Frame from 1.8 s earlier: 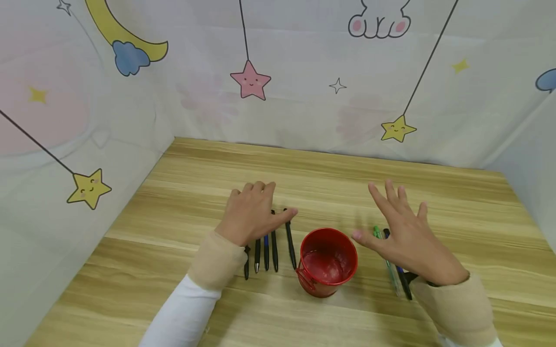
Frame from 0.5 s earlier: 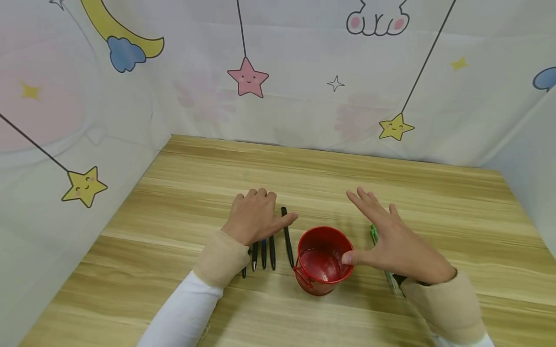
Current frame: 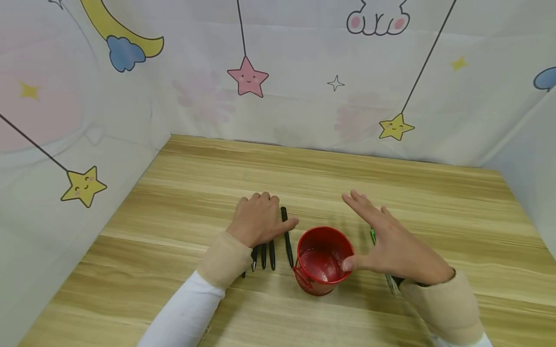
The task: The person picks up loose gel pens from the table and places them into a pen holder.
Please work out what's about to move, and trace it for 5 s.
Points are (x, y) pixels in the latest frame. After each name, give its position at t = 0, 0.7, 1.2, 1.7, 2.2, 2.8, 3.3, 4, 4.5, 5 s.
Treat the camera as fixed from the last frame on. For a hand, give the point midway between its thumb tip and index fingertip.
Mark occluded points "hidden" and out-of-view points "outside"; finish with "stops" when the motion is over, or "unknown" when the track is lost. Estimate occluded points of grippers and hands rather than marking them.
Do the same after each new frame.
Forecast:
slim black gel pen: (288, 237) (288, 237) (288, 242) (284, 243) (280, 241) (282, 237) (282, 234) (284, 229) (285, 225) (286, 222)
left hand: (280, 214) (279, 218) (278, 221) (278, 225) (286, 221) (288, 216) (287, 213) (288, 208) (287, 205) (287, 203)
right hand: (336, 229) (325, 241) (319, 248) (315, 254) stops

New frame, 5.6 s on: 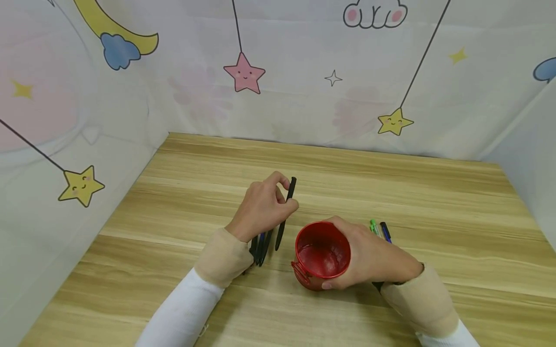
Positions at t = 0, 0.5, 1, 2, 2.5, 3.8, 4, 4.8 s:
slim black gel pen: (285, 215) (286, 210) (288, 207) (290, 203) (295, 202) (317, 250) stops
left hand: (285, 196) (285, 191) (285, 187) (285, 181) (288, 186) (297, 203) (298, 203) (300, 200)

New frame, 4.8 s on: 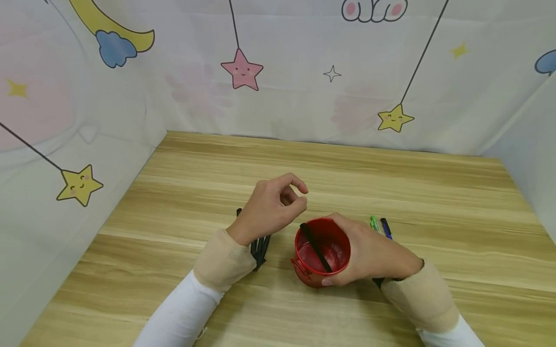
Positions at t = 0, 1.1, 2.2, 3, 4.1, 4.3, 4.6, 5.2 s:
left hand: (299, 198) (296, 195) (293, 195) (292, 198) (281, 203) (281, 204) (280, 206) (277, 211)

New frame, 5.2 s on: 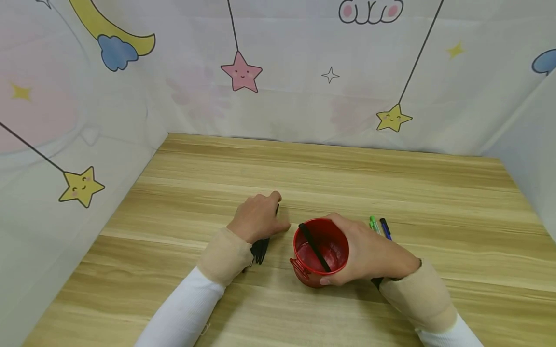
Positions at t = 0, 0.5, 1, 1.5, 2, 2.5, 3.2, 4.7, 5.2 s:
black gel pen: (267, 242) (270, 238) (269, 238) (270, 234) (273, 223) (274, 218) (278, 206) (292, 189) (304, 202)
left hand: (276, 211) (272, 215) (270, 219) (274, 210) (275, 199) (275, 194) (274, 181) (277, 168) (291, 182)

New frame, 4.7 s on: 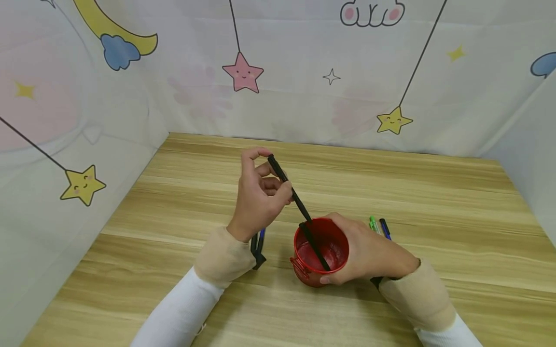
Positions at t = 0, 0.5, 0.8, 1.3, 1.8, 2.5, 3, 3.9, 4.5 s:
black gel pen: (291, 190) (303, 203) (325, 255) stops
left hand: (277, 170) (290, 183) (294, 191) (291, 191) (290, 192) (286, 192) (279, 196) (270, 206) (267, 214)

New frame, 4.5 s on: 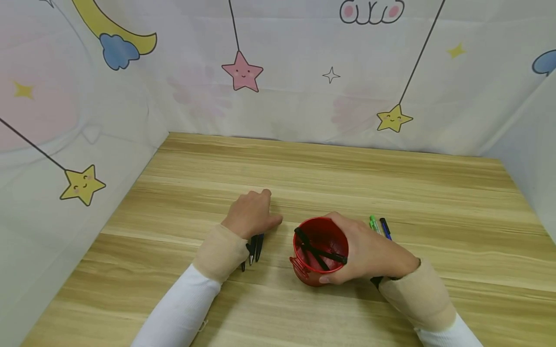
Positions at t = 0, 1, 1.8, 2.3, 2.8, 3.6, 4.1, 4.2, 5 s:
blue gel pen with black grip: (261, 239) (261, 239) (268, 223) (271, 218) (273, 214) (276, 208) (278, 203) stops
left hand: (267, 213) (265, 215) (271, 199) (273, 193) (273, 190) (275, 183) (276, 178) stops

